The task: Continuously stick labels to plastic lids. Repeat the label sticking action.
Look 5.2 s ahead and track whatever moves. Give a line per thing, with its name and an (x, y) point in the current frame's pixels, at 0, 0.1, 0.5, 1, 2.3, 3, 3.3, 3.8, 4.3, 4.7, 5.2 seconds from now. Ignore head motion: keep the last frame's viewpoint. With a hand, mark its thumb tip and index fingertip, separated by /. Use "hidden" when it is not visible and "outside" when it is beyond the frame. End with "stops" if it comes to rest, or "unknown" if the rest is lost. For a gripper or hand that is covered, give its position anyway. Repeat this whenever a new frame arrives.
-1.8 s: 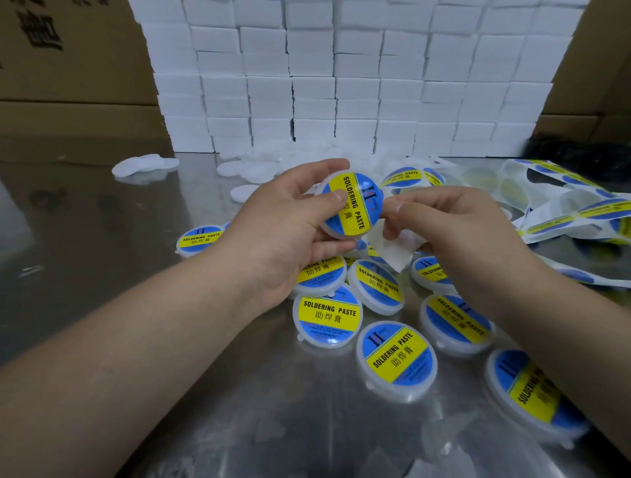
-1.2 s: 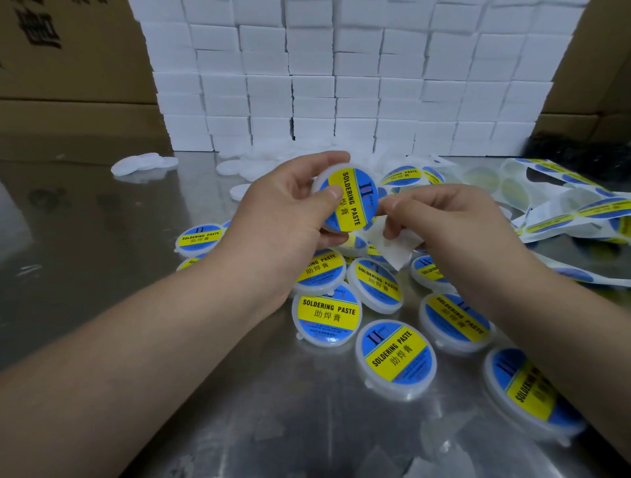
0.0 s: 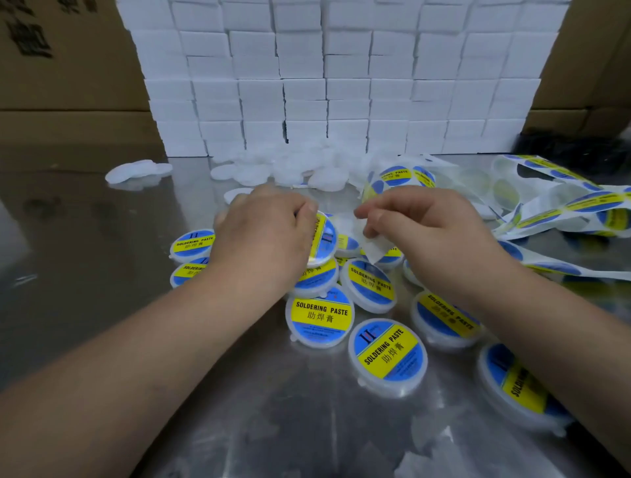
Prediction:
white backing strip of round labels: (375, 242) (367, 239) (376, 212) (373, 221) (388, 227) (380, 231) (374, 231) (378, 248) (381, 202) (392, 242) (399, 238)
round white plastic lid: hidden hidden hidden hidden hidden (328, 164) (332, 174) (337, 211) (278, 168) (295, 178) (302, 182)
round blue and yellow label: hidden hidden hidden (379, 179) (386, 183) (367, 181) (363, 182) (362, 204) (325, 161) (356, 177) (368, 185)
left hand: (307, 194)/(309, 208) (306, 202)/(309, 201) (348, 197)/(362, 177) (347, 202)/(360, 170) (281, 138)/(268, 129) (343, 158)/(337, 159) (318, 185)/(357, 146) (385, 210)/(364, 189) (310, 145)/(306, 158) (343, 163)/(315, 152) (355, 203)/(312, 157)
right hand: (357, 211)/(349, 226) (372, 225)/(347, 218) (373, 225)/(363, 135) (381, 166)/(367, 208) (396, 211)/(373, 186) (375, 201)/(362, 191) (374, 211)/(364, 195) (369, 210)/(362, 216) (405, 195)/(410, 143) (395, 210)/(369, 217) (381, 184)/(382, 208)

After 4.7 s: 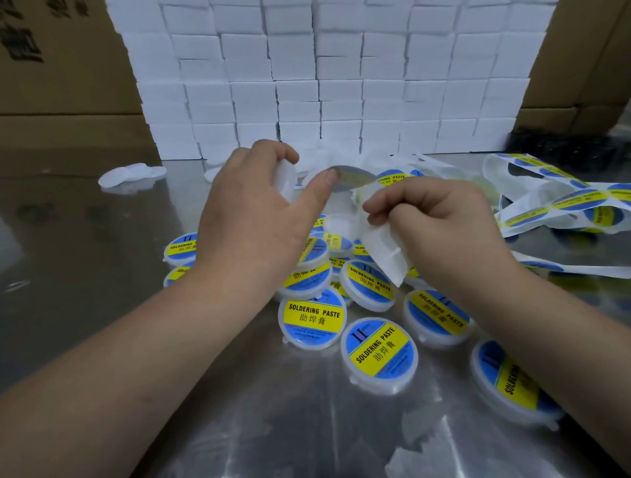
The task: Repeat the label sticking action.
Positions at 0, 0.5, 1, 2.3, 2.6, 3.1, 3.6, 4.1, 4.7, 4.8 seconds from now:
white backing strip of round labels: (383, 241) (389, 238) (386, 243) (378, 263) (378, 264) (372, 257) (375, 267) (379, 271) (368, 225) (376, 242)
round white plastic lid: (285, 180) (293, 184) (282, 186) (324, 200) (324, 201) (313, 189) (336, 211) (338, 233) (306, 237) hidden
round blue and yellow label: (345, 178) (358, 186) (350, 188) (327, 202) (327, 202) (315, 190) (336, 211) (338, 232) (306, 234) hidden
left hand: (333, 165)/(305, 155) (346, 204)/(303, 159) (277, 169)/(281, 163) (331, 179)/(335, 151) (331, 180)/(336, 152) (311, 159)/(325, 129) (333, 173)/(352, 172) (347, 188)/(361, 194) (294, 201)/(296, 205) (301, 204)/(300, 176)
right hand: (385, 210)/(359, 217) (371, 185)/(372, 208) (363, 189)/(361, 209) (344, 218)/(339, 225) (352, 219)/(338, 229) (346, 199)/(334, 221) (336, 207)/(365, 237) (351, 191)/(355, 242) (363, 221)/(381, 173) (361, 223)/(361, 189)

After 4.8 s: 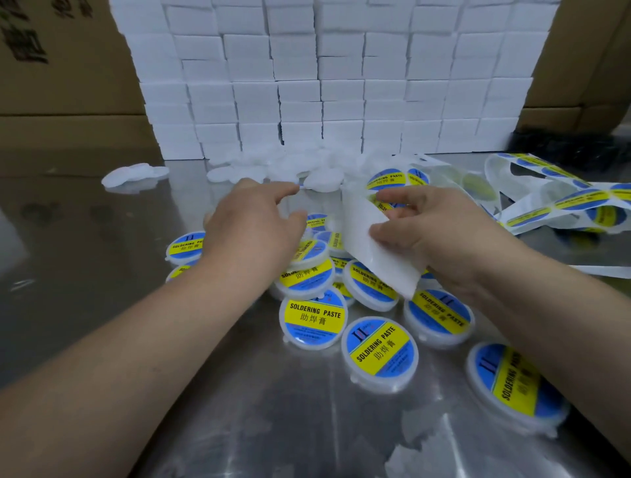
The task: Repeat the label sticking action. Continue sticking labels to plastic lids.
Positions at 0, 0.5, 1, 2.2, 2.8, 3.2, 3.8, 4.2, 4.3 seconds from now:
white backing strip of round labels: (377, 241) (380, 217) (404, 249) (392, 220) (380, 217) (378, 232) (366, 246) (383, 200) (390, 202)
round white plastic lid: hidden hidden hidden hidden hidden (330, 208) (318, 225) (273, 186) (277, 188)
round blue and yellow label: hidden hidden (379, 197) (393, 190) (375, 183) (366, 188) (352, 208) (322, 166) (334, 171)
left hand: (303, 204)/(301, 176) (358, 224)/(358, 185) (375, 269)/(395, 254) (327, 183)/(321, 170) (338, 153)/(361, 160) (364, 203)/(364, 195) (360, 217)/(350, 207) (307, 157)/(312, 183) (319, 164)/(315, 186)
right hand: (362, 223)/(362, 188) (369, 198)/(354, 195) (382, 207)/(369, 205) (398, 198)/(390, 207) (381, 222)/(360, 206) (371, 223)/(353, 208) (356, 217)/(348, 232) (404, 199)/(404, 127) (412, 196)/(390, 136)

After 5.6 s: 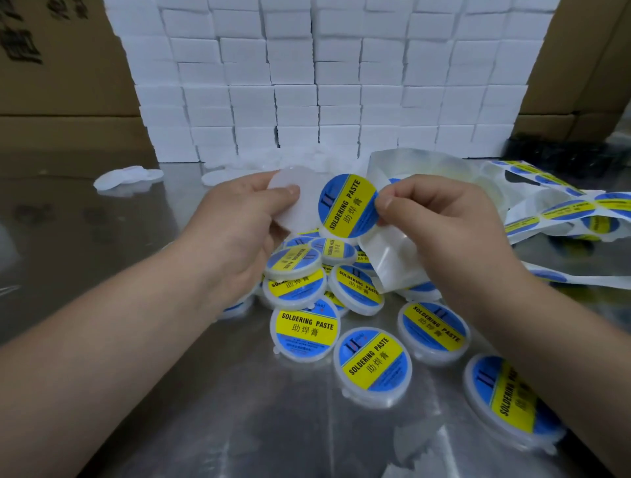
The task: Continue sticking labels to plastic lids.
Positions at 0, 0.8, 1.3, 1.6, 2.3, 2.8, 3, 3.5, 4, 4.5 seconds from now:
white backing strip of round labels: (392, 254) (385, 264) (383, 267) (383, 266) (383, 266) (383, 287) (381, 286) (368, 230) (385, 256) (418, 277)
round white plastic lid: (296, 198) (321, 206) (322, 205) (320, 204) (332, 218) (345, 240) (332, 242) (289, 254) stops
round blue and yellow label: (348, 206) (326, 206) (324, 206) (322, 205) (333, 217) (346, 239) (333, 241) (289, 252) stops
round blue and yellow label: hidden hidden hidden hidden hidden hidden hidden hidden (394, 171) (405, 192)
left hand: (296, 190)/(307, 174) (314, 184)/(324, 156) (320, 189)/(327, 153) (316, 185)/(326, 154) (325, 188)/(352, 167) (350, 200)/(380, 198) (339, 192)/(362, 212) (315, 203)/(313, 167) (342, 235)/(376, 204) (355, 267)/(427, 233)
right hand: (374, 196)/(362, 213) (350, 218)/(342, 224) (350, 216)/(340, 228) (352, 212)/(344, 223) (361, 194)/(350, 226) (362, 198)/(365, 241) (357, 200)/(362, 250) (374, 215)/(376, 164) (400, 166)/(378, 190) (387, 211)/(376, 190)

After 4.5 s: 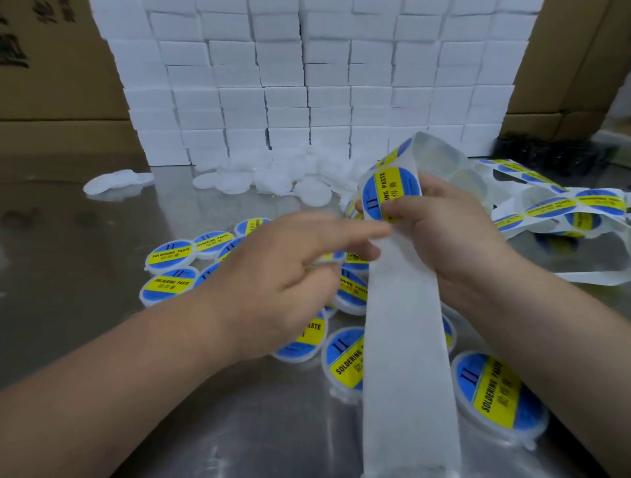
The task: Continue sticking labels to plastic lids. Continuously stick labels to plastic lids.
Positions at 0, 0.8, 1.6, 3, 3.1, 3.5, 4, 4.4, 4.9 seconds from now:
white backing strip of round labels: (404, 276) (376, 258) (388, 274) (373, 266) (372, 266) (379, 279) (380, 278) (378, 279) (340, 285)
round white plastic lid: hidden (323, 198) (310, 163) (243, 185) (236, 183) (247, 193) (262, 195) (232, 169) (285, 201)
round blue and yellow label: (390, 193) (386, 186) (361, 178) (300, 175) (302, 161) (322, 176) (341, 197) (349, 188) (309, 214)
left hand: (339, 268)/(409, 233) (306, 207)/(310, 206) (311, 119)/(326, 143) (291, 161)/(283, 186) (279, 152)/(266, 186) (299, 164)/(259, 206) (319, 198)/(268, 199) (253, 146)/(245, 114) (278, 174)/(312, 154)
right hand: (374, 212)/(361, 191) (382, 225)/(358, 193) (376, 218)/(349, 192) (355, 214)/(356, 195) (369, 206)/(378, 172) (371, 221)/(345, 238) (355, 191)/(356, 209) (365, 189)/(370, 204) (331, 224)/(328, 229)

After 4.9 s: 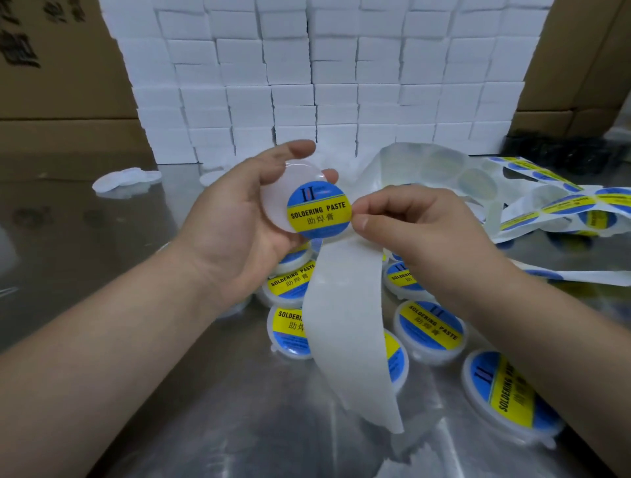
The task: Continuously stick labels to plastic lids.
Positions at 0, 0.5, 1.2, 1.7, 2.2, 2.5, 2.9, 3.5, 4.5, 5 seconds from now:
white backing strip of round labels: (350, 281) (349, 285) (347, 284) (335, 292) (356, 303) (367, 289) (366, 281) (341, 265) (401, 273) (387, 265)
round white plastic lid: (294, 196) (310, 206) (311, 209) (327, 212) (341, 226) (322, 215) (295, 236) stops
round blue and yellow label: (318, 209) (315, 211) (312, 211) (327, 212) (341, 225) (322, 214) (295, 233) stops
left hand: (287, 169)/(322, 149) (324, 196)/(342, 161) (330, 198)/(345, 165) (341, 187)/(346, 187) (341, 181)/(358, 200) (316, 175)/(328, 201) (274, 200)/(268, 187) (351, 209)/(362, 177) (304, 170)/(328, 173) (297, 184)/(310, 161)
right hand: (341, 219)/(338, 223) (340, 221)/(330, 217) (343, 218)/(323, 216) (349, 203)/(341, 224) (352, 198)/(359, 239) (389, 169)/(367, 223) (389, 193)/(396, 153) (377, 190)/(416, 126) (406, 200)/(405, 193) (401, 215)/(379, 194)

